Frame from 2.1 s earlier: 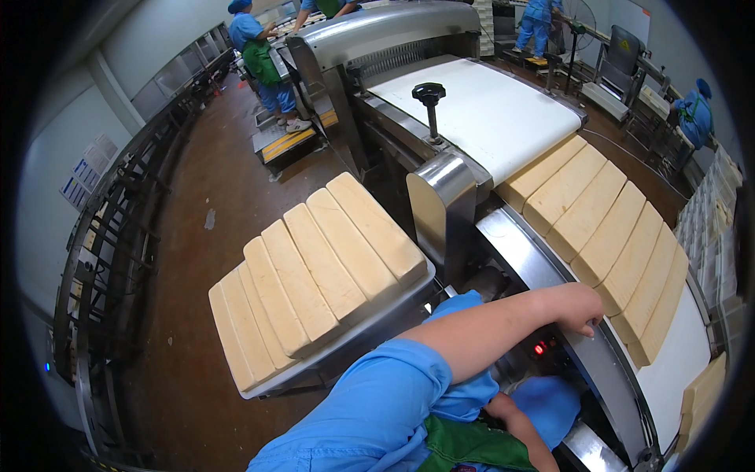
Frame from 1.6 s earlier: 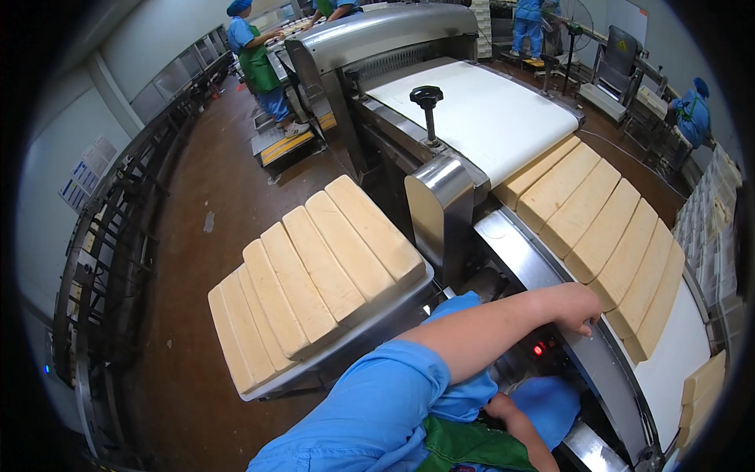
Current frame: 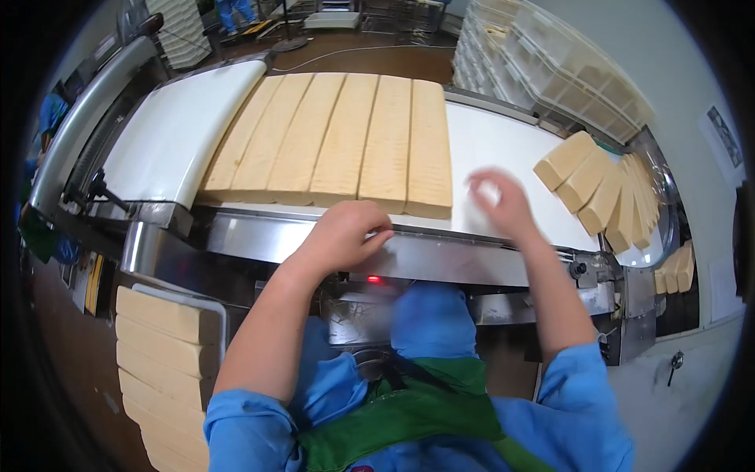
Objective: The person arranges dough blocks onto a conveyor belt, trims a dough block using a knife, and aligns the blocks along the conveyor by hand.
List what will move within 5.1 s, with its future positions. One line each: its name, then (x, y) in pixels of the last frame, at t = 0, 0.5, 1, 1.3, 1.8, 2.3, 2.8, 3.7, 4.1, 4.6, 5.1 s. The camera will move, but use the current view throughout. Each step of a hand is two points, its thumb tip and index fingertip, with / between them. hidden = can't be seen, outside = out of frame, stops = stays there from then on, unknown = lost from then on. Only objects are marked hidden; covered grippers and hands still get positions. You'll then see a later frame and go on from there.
long pale dough block: (564, 159) (571, 165) (556, 162) (509, 152) (509, 152) (509, 152) (509, 152) (452, 135) (450, 134) (448, 130) (437, 129)
long pale dough block: (584, 179) (584, 179) (584, 179) (587, 183) (459, 129) stops
long pale dough block: (602, 197) (602, 197) (602, 197) (602, 197) (603, 190) (518, 146) stops
long pale dough block: (621, 212) (621, 212) (621, 212) (621, 212) (621, 212) (606, 197) (590, 179) (584, 184) (572, 181) (527, 155) (524, 150)
long pale dough block: hidden hidden hidden hidden hidden (603, 176) (603, 176) (603, 176) (603, 176) (603, 176) (581, 177)
left hand: (388, 236)/(384, 231) (394, 223)/(391, 220) (403, 226)/(398, 224) (404, 220)/(406, 213) (414, 214)/(418, 207) (415, 210)/(417, 202) (415, 206)/(419, 193) (437, 208)/(438, 167) (429, 209)/(431, 167) (424, 209)/(428, 168) (418, 209)/(422, 169)
right hand: (474, 198)/(474, 187) (537, 191)/(547, 179) (535, 182)/(553, 178) (563, 200)/(585, 190) (587, 216)/(601, 203) (605, 221)/(617, 224) (576, 198)/(588, 189) (531, 190)/(537, 175) (562, 200)/(583, 191) (516, 188)/(521, 181) (580, 212)/(584, 214)

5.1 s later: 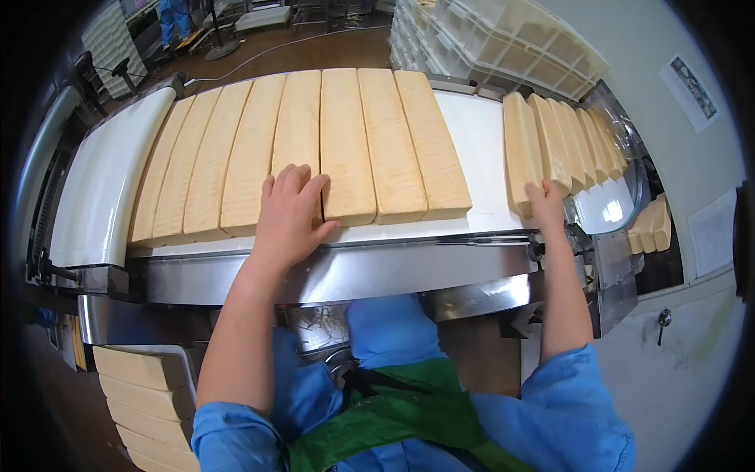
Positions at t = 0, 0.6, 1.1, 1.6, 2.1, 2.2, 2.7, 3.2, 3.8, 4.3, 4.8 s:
long pale dough block: (296, 147) (286, 150) (269, 153) (262, 150) stops
long pale dough block: (523, 153) (443, 143) stops
long pale dough block: (551, 144) (537, 138) (500, 155) (473, 145) stops
long pale dough block: (569, 143) (569, 143) (569, 143) (543, 140) (542, 151) (548, 153) (494, 143) (473, 143) stops
long pale dough block: hidden hidden (565, 142) (565, 142) (565, 142) (565, 142) (565, 142) (546, 139) (217, 249) (143, 340) hidden
left hand: (330, 224)/(324, 178) (320, 225)/(313, 179) (315, 225)/(309, 178) (318, 224)/(312, 176) (318, 225)/(310, 180) (317, 226)/(310, 181) (323, 225)/(318, 182) (317, 225)/(312, 182) (355, 217)/(355, 230) (306, 216)/(318, 209) (93, 344)/(87, 291)
right hand: (532, 186)/(538, 186) (510, 155)/(527, 149) (509, 201)/(521, 178) (536, 161)/(550, 151) (557, 186)/(566, 181) (564, 185)/(561, 187) (503, 184)/(513, 159) (534, 174)/(556, 161) (440, 253)/(443, 195) (420, 247)/(429, 216) (434, 234)/(445, 216)

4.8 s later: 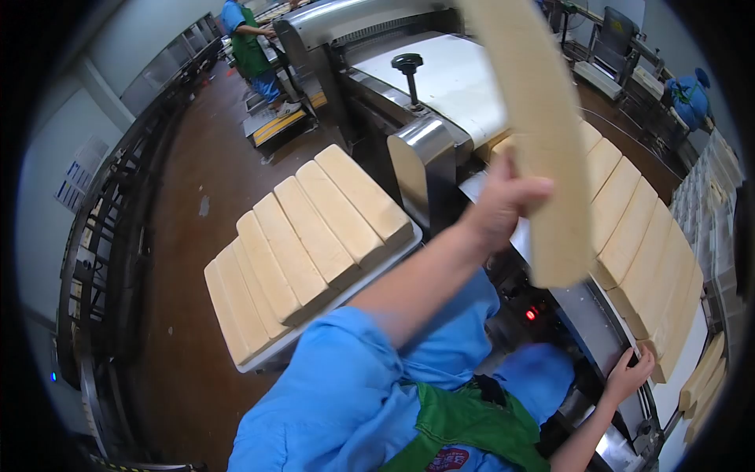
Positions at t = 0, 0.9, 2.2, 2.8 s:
long pale dough block: (540, 132) (251, 286) (258, 279) hidden
left hand: (545, 177)/(540, 148) (241, 286)/(240, 285) (276, 277)/(265, 262) (621, 278)/(629, 276)
right hand: (634, 350)/(645, 347) (631, 354)/(637, 350) (684, 346)/(689, 343) (679, 396)/(688, 402)

